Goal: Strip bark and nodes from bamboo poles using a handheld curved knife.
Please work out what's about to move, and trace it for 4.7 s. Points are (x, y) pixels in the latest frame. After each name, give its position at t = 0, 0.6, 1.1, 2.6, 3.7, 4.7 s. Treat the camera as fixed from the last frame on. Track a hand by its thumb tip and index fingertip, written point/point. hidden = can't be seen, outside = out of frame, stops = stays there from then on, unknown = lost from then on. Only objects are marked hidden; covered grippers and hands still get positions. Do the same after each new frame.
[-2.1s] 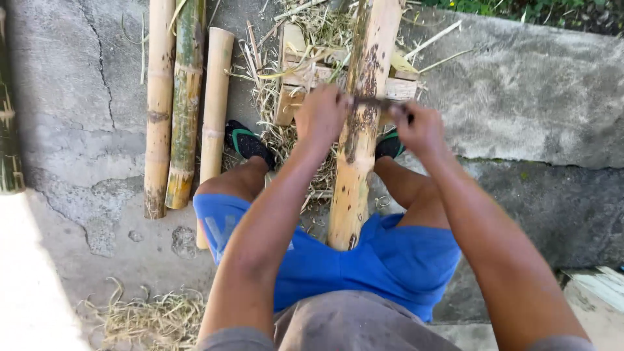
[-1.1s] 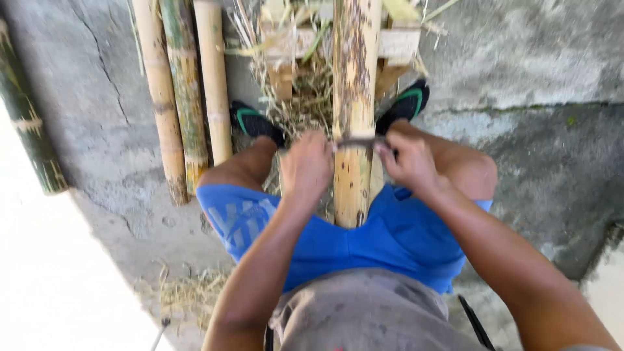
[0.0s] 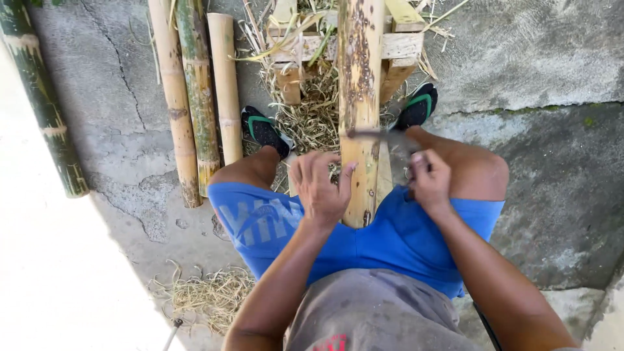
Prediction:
curved knife with dark handle: (392, 137) outside outside (356, 46) outside (364, 170)
thick pale bamboo pole with brown spots: (360, 83) (349, 62) (350, 64) (351, 90) stops
left hand: (351, 158)/(334, 151) (372, 90)/(338, 91) (356, 66)/(314, 52) (317, 41)/(309, 55) outside (330, 165)/(323, 168)
right hand: (413, 154)/(410, 163) outside outside (369, 54)/(385, 69) outside (374, 170)/(385, 172)

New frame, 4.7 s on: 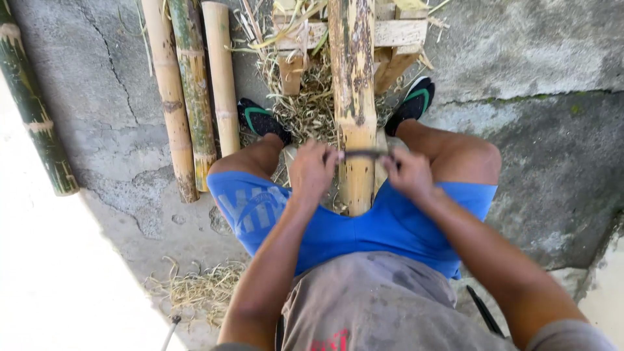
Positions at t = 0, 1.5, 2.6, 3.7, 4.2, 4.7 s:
curved knife with dark handle: (371, 153) (376, 83) (349, 122) (358, 186) (366, 137) (365, 153)
left hand: (338, 149)/(331, 152) (337, 88)/(332, 95) (327, 114)/(325, 111) (336, 174)/(337, 175) (342, 129)/(340, 127) (340, 147)/(340, 150)
right hand: (381, 153)/(392, 156) (386, 93)/(398, 101) (353, 135)/(368, 141) (364, 200)/(373, 202) (376, 147)/(390, 155) (374, 166)/(385, 171)

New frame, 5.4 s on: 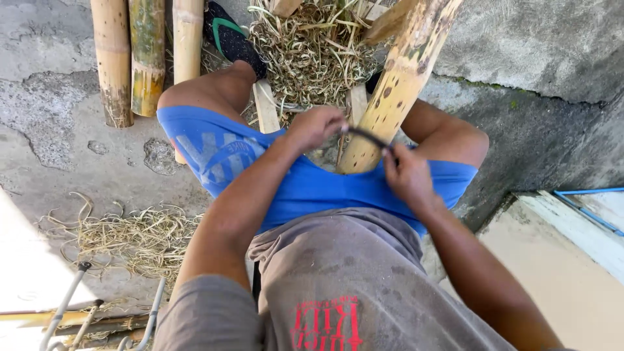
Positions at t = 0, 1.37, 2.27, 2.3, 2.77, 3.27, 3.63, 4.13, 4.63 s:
curved knife with dark handle: (371, 138) (372, 164) (461, 31) (465, 25) outside (418, 96) outside outside outside
left hand: (345, 121)/(342, 123) (345, 150)/(338, 149) outside outside outside (379, 83)/(372, 89) outside outside outside
right hand: (385, 146)/(394, 152) (385, 169)/(393, 172) outside outside outside (436, 97)/(439, 96) outside unknown

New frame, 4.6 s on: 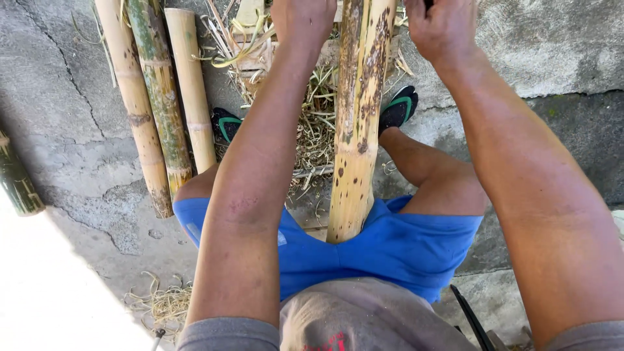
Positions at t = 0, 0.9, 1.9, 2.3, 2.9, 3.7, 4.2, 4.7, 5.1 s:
curved knife with dark handle: (428, 4) (392, 64) outside (385, 159) (411, 19) outside (420, 7) outside outside
left hand: (319, 3)/(317, 12) (350, 59)/(341, 70) outside (352, 165)/(345, 166) outside outside outside outside (385, 125)/(370, 110)
right hand: outside/(421, 2) (407, 71)/(415, 82) outside (396, 162)/(403, 164) (455, 29)/(449, 19) outside (463, 10)/(458, 17) (490, 13)/(498, 4) (479, 2)/(466, 20)

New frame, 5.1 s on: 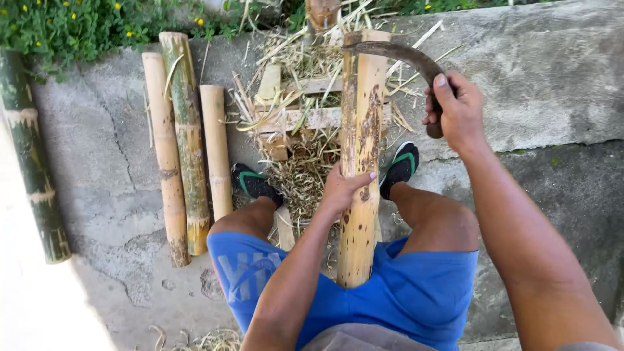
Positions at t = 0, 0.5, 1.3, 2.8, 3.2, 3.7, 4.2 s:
curved knife with dark handle: (411, 56) (381, 32) (371, 44) (398, 60) (365, 131) (364, 233) (373, 133)
left hand: (374, 176)/(363, 163) (378, 175)/(340, 158) (324, 47)/(316, 56) (317, 45)/(312, 51) (324, 130)/(317, 140) (329, 239)/(324, 240) (317, 130)/(314, 133)
right hand: (440, 79)/(432, 92) (402, 38)/(405, 57) (380, 47)/(391, 58) unknown

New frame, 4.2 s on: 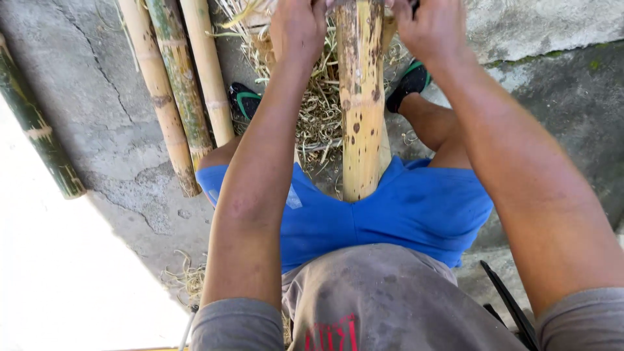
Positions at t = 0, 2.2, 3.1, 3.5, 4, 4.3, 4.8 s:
curved knife with dark handle: (388, 2) outside outside (379, 130) outside (376, 1) (370, 24)
left hand: (319, 5)/(316, 10) (322, 1)/(318, 11) outside (340, 131)/(332, 137) outside/(336, 3) outside (322, 19)/(319, 32)

